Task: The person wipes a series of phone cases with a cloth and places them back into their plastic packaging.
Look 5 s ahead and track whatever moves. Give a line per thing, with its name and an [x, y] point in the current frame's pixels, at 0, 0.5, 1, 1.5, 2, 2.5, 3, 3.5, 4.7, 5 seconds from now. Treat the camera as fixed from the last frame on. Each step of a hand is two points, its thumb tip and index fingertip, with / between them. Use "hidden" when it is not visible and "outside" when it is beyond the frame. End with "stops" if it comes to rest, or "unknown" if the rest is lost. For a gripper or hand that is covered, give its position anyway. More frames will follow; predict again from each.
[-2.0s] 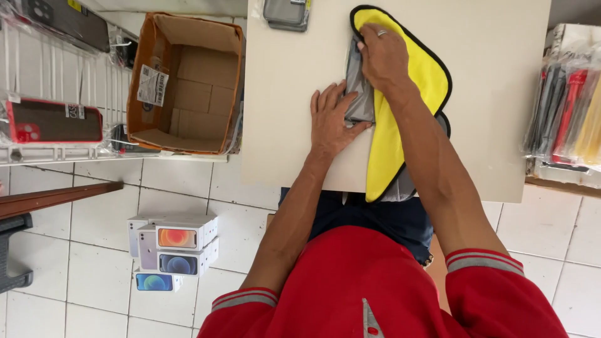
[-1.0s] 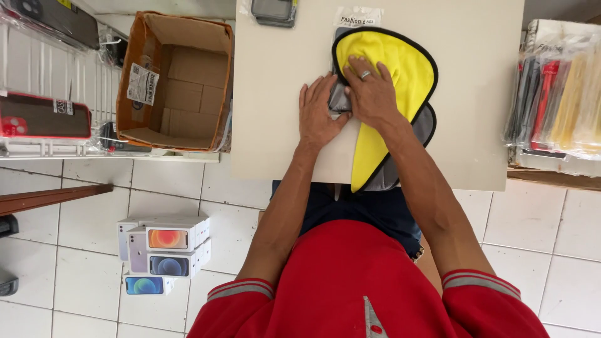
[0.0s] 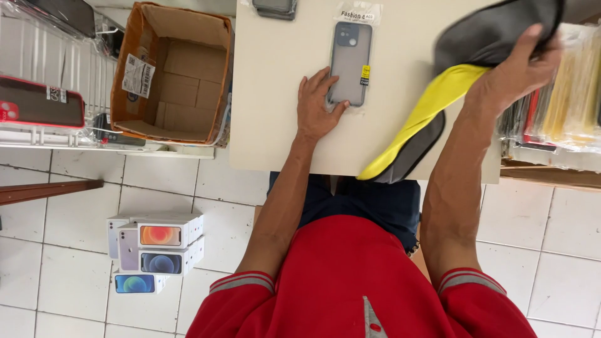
yellow and grey cloth: [455, 84] [417, 99] [407, 111] [401, 109] [404, 96] [406, 81] [430, 95] [439, 94] stops
grey phone case in plastic sleeve: [350, 62] [350, 62] [350, 62] [350, 62] [350, 62] [350, 62] [350, 62] [350, 63] [369, 61] [366, 58]
left hand: [349, 102]/[337, 77] [350, 105]/[339, 83] [343, 108]/[335, 76] [335, 109]/[327, 68] [345, 106]/[329, 69] [347, 107]/[338, 85] [347, 106]/[338, 83] [345, 107]/[337, 80] [360, 110]/[341, 72] [354, 102]/[340, 76]
right hand: [539, 28]/[550, 24] [364, 74]/[356, 60] [353, 113]/[342, 104] [328, 119]/[326, 101] [330, 73]/[337, 47] [338, 34]/[344, 19] [404, 36]/[407, 23] [350, 92]/[365, 79] [378, 102]/[381, 93] [377, 104]/[377, 97]

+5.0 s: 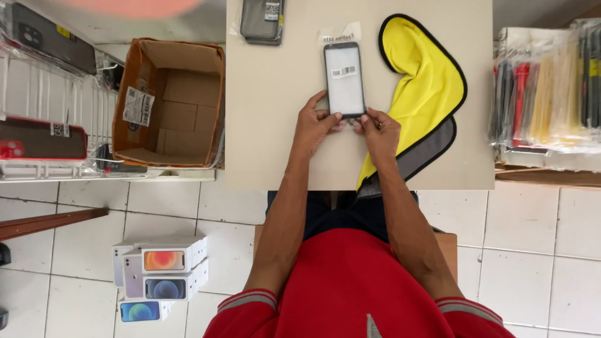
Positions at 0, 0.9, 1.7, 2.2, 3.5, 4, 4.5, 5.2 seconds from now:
left hand: [342, 117]/[327, 95] [342, 113]/[329, 96] [338, 119]/[337, 119] [340, 121]/[336, 119] [335, 113]/[325, 98] [332, 112]/[321, 100] [327, 109]/[326, 110] [323, 126]/[329, 116]
right hand: [365, 118]/[365, 111] [355, 122]/[361, 102] [354, 119]/[354, 118] [354, 123]/[354, 120] [368, 102]/[372, 101] [334, 133]/[335, 115] [331, 134]/[333, 110] [331, 138]/[334, 111]

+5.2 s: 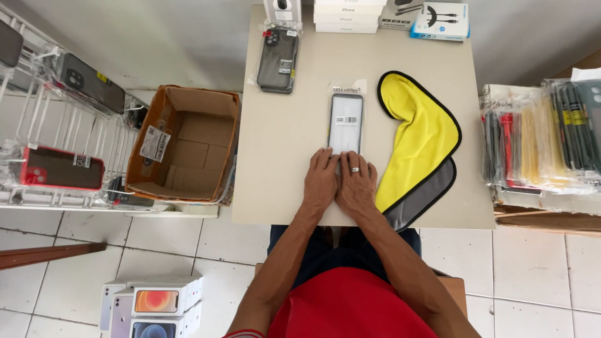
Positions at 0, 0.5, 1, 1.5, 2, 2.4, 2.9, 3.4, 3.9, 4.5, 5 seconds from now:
yellow and grey cloth: [421, 146] [421, 146] [421, 146] [418, 158] [403, 160] [394, 159] [395, 159] [401, 158] [392, 160] [400, 164] [401, 187]
grey phone case in plastic sleeve: [346, 126] [346, 126] [343, 133] [340, 148] [338, 151] stops
left hand: [331, 166]/[337, 157] [328, 170]/[334, 157] [325, 150]/[328, 140] [331, 132]/[329, 119] [337, 147]/[333, 127] stops
right hand: [338, 178]/[341, 153] [341, 176]/[343, 152] [353, 157]/[356, 144] [382, 113]/[386, 98] [363, 106]/[363, 107] [325, 121]/[327, 118] [330, 119]/[331, 118] [345, 114]/[349, 109] [322, 123]/[324, 122] [356, 119]/[357, 116] [354, 151]/[353, 143]

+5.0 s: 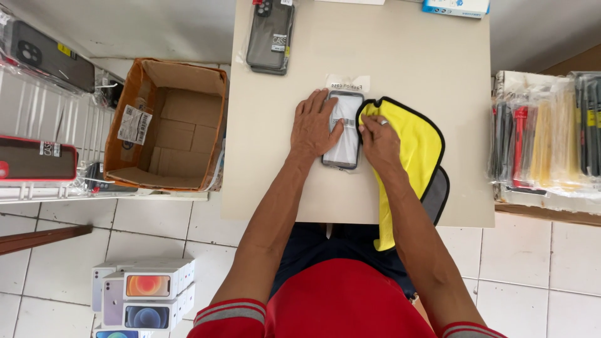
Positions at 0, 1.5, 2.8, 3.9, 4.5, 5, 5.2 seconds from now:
yellow and grey cloth: [408, 164] [415, 175] [390, 154] [377, 156] [376, 156] [383, 164] [385, 174]
grey phone case in plastic sleeve: [343, 128] [325, 124] [320, 113] [329, 115] [332, 115] stops
left hand: [342, 121]/[336, 99] [313, 136]/[300, 126] [318, 158]/[314, 145] [323, 160]/[321, 148] [324, 162]/[322, 148] stops
right hand: [361, 125]/[360, 116] [339, 151]/[351, 126] [350, 106]/[351, 92] [334, 111]/[326, 97] [335, 123]/[325, 105] [346, 131]/[334, 115] [353, 144]/[332, 129]

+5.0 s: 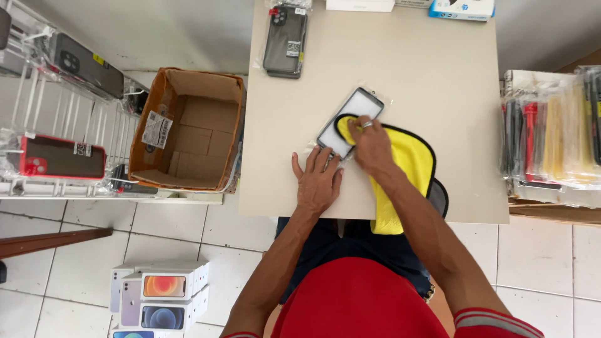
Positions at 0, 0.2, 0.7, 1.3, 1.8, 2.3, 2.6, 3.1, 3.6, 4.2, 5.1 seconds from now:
yellow and grey cloth: [399, 172] [401, 182] [429, 173] [441, 159] stops
grey phone case in plastic sleeve: [349, 123] [352, 124] [347, 117] [341, 117] [358, 119] [359, 118] [352, 116] [352, 118] [350, 117] [354, 114] [354, 110]
left hand: [340, 170]/[338, 157] [344, 171]/[335, 156] [313, 145]/[315, 135] [384, 153]/[377, 131] [370, 144]/[369, 137] [351, 141]/[356, 133] [351, 143]/[351, 142] [358, 158]/[348, 138] [356, 157]/[355, 146] [365, 158]/[355, 151] [359, 149]/[347, 135]
right hand: [360, 140]/[349, 125] [367, 153]/[347, 138] [442, 106]/[486, 84] [381, 125]/[382, 125] [392, 137]/[414, 110] [381, 136]/[379, 134] [368, 144]/[369, 143] [363, 152]/[362, 151] [362, 155]/[362, 154] [367, 147]/[367, 149] [370, 140]/[369, 141]

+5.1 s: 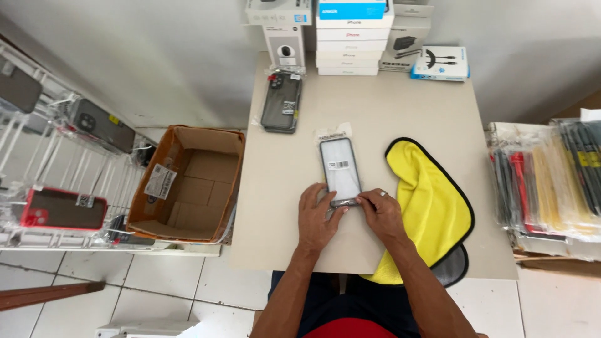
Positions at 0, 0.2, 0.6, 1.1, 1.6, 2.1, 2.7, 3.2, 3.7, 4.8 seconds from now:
grey phone case in plastic sleeve: [340, 170] [338, 170] [338, 172] [336, 172] [339, 174] [340, 176] [340, 172] [340, 172] [340, 172] [341, 186]
left hand: [347, 206]/[335, 192] [340, 208]/[332, 196] [337, 205]/[335, 206] [335, 202]/[334, 205] [336, 204]/[335, 207] [335, 206]/[329, 201] [333, 213]/[332, 202] [333, 228]/[336, 204] [314, 204]/[310, 183] [338, 179]/[334, 169]
right hand: [358, 197]/[357, 198] [356, 198]/[354, 196] [356, 197]/[357, 198] [371, 187]/[370, 191] [341, 227]/[342, 209] [341, 225]/[339, 208] [336, 228]/[340, 208] [337, 228]/[341, 207] [381, 182]/[369, 178] [370, 178]/[368, 171]

